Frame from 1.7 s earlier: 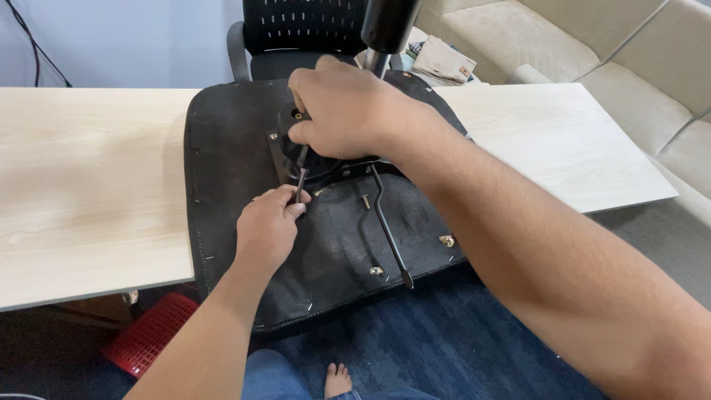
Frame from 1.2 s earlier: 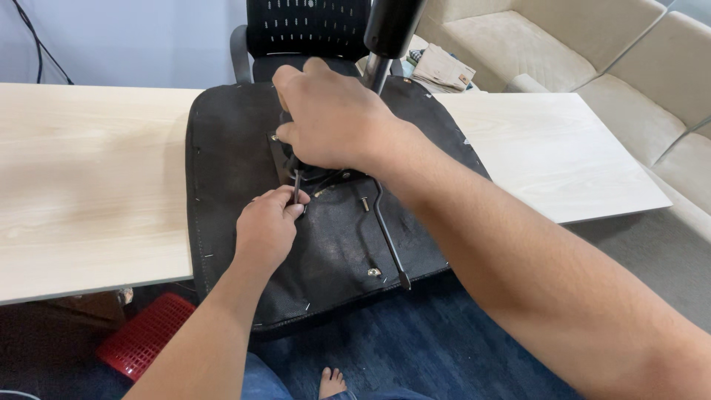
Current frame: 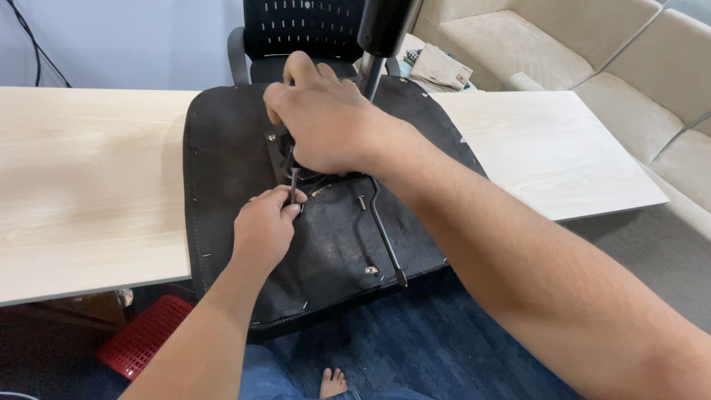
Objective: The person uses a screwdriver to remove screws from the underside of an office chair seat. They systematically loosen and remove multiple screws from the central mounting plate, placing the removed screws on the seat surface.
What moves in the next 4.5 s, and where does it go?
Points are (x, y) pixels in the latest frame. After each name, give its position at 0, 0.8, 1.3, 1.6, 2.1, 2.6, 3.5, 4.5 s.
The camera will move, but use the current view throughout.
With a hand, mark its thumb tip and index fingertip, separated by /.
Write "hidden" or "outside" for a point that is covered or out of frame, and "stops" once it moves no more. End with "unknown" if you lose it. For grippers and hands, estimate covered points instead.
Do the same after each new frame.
black-handled screwdriver: (293, 160) (307, 164) (306, 158) (304, 159) (294, 161) (289, 161) (289, 162) (293, 155)
left hand: (298, 206)/(302, 202) (329, 188)/(299, 166) (307, 169)/(304, 158) (312, 169)/(302, 155) (310, 171)/(296, 153) (314, 173)/(299, 155) (310, 165)/(296, 139) (302, 167)/(297, 148)
right hand: (301, 135)/(277, 113) (289, 122)/(308, 91) (293, 141)/(311, 123) (293, 148)/(309, 121) (294, 142)/(308, 122) (284, 136)/(298, 124) (278, 130)/(297, 116) (291, 130)/(304, 123)

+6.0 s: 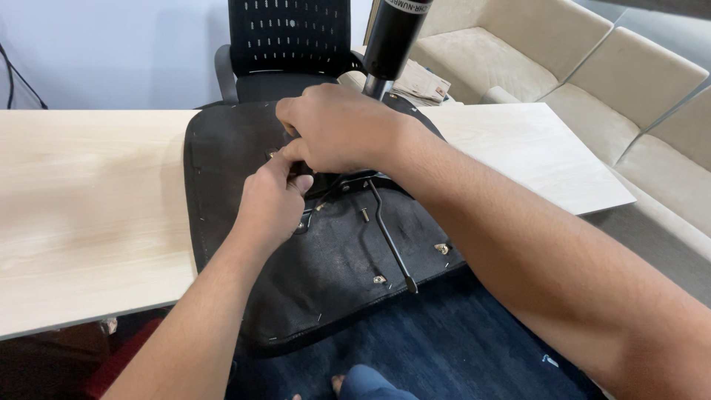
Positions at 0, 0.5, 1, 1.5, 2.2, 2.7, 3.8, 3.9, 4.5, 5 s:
black-handled screwdriver: (300, 168) (300, 160) (303, 160) (309, 169) (310, 195) (307, 192) (288, 197) (290, 202) (292, 196) (295, 176)
left hand: (308, 178)/(308, 155) (315, 179)/(301, 168) (312, 175)/(305, 160) (287, 240)/(288, 210) (289, 234)/(291, 216) (288, 234)/(290, 218) (298, 217)/(293, 213) (294, 220)/(293, 213) (286, 226)/(292, 215) (285, 228)/(289, 218)
right hand: (291, 156)/(307, 136) (305, 160)/(287, 138) (305, 160)/(299, 135) (304, 148)/(317, 131) (315, 183)/(310, 153) (307, 180)/(295, 159) (255, 173)/(271, 162) (279, 170)/(278, 154) (285, 181)/(271, 169) (282, 152)/(270, 126)

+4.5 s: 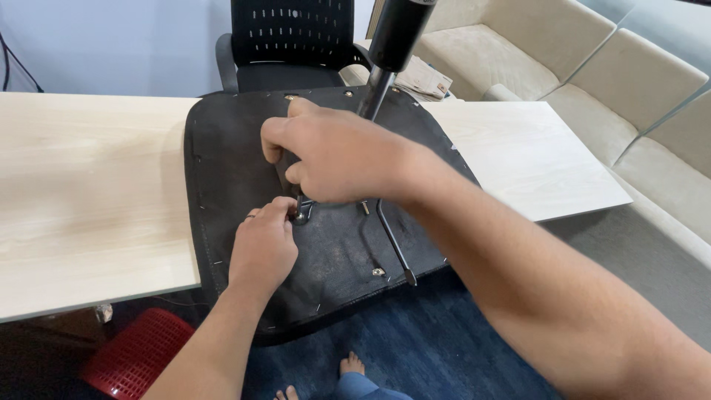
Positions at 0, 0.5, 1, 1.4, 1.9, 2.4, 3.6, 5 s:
black-handled screwdriver: (297, 189) (300, 168) (314, 161) (315, 175) (308, 180) (309, 188) (316, 178) (322, 169)
left hand: (289, 219)/(295, 208) (288, 221)/(292, 211) (304, 223)/(293, 214) (306, 222)/(296, 218) (303, 222)/(293, 217) (299, 226)/(294, 218) (298, 229)/(296, 218) (305, 214)/(297, 216)
right hand: (292, 173)/(278, 160) (288, 144)/(277, 118) (311, 140)/(314, 110) (316, 159)/(336, 138) (310, 158)/(311, 128) (303, 159)/(310, 128) (331, 148)/(327, 121) (343, 148)/(331, 128)

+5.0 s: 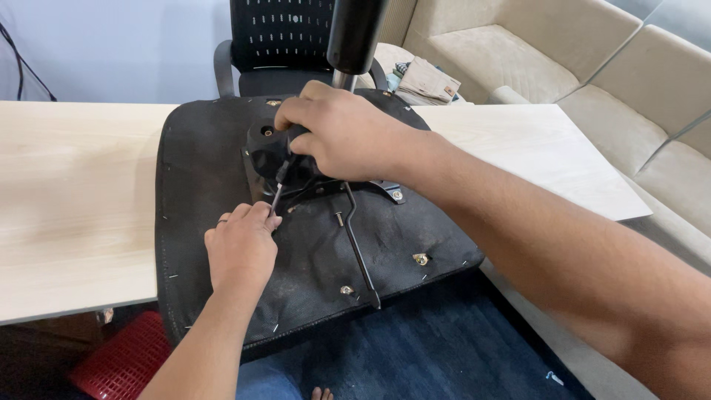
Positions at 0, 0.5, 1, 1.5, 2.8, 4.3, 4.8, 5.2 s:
black-handled screwdriver: (284, 169) (275, 170) (271, 172) (278, 171) (277, 182) (282, 186) (266, 201) (275, 183)
left hand: (275, 216)/(269, 218) (272, 217)/(268, 215) (272, 217)/(272, 216) (272, 224)/(272, 209) (264, 225)/(269, 211) (272, 221)/(272, 213) stops
right hand: (293, 146)/(279, 125) (275, 150)/(267, 128) (272, 141)/(266, 129) (289, 151)/(268, 127) (301, 169)/(271, 165) (274, 174)/(276, 137) (259, 178)/(248, 154) (260, 160)/(276, 140)

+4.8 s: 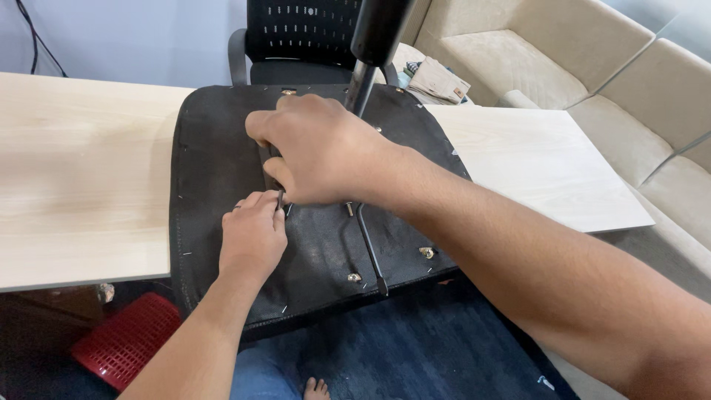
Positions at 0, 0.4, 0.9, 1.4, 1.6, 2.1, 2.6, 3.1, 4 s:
black-handled screwdriver: (280, 189) (290, 172) (299, 174) (323, 173) (325, 168) (310, 174) (323, 179) (317, 182) (303, 194)
right hand: (279, 164)/(270, 140) (281, 146)/(297, 128) (317, 166)/(304, 142) (337, 166)/(357, 149) (348, 167)/(348, 136) (336, 169)/(336, 151) (353, 183)/(334, 151) (344, 186)/(334, 153) (326, 211)/(330, 196)

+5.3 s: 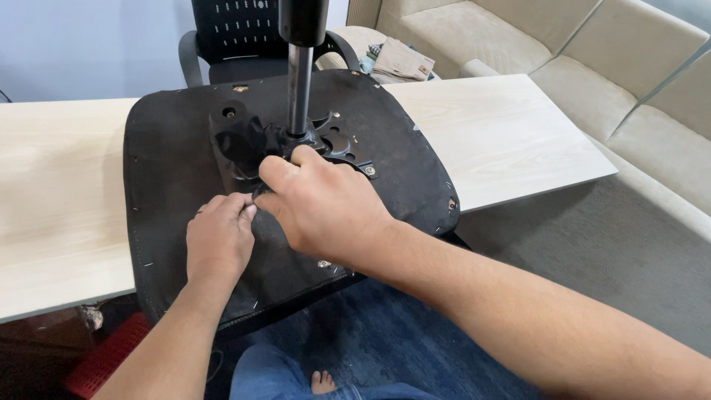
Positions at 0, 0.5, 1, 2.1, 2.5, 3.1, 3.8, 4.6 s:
black-handled screwdriver: (261, 190) (260, 190) (270, 185) (263, 180) (254, 187) (270, 183) (264, 191) (233, 177)
right hand: (265, 205)/(278, 186) (267, 199)/(260, 173) (275, 187)/(262, 154) (255, 173)/(241, 139) (246, 173)/(259, 153) (264, 167)/(295, 156) (259, 179)/(275, 162) (224, 164)/(205, 152)

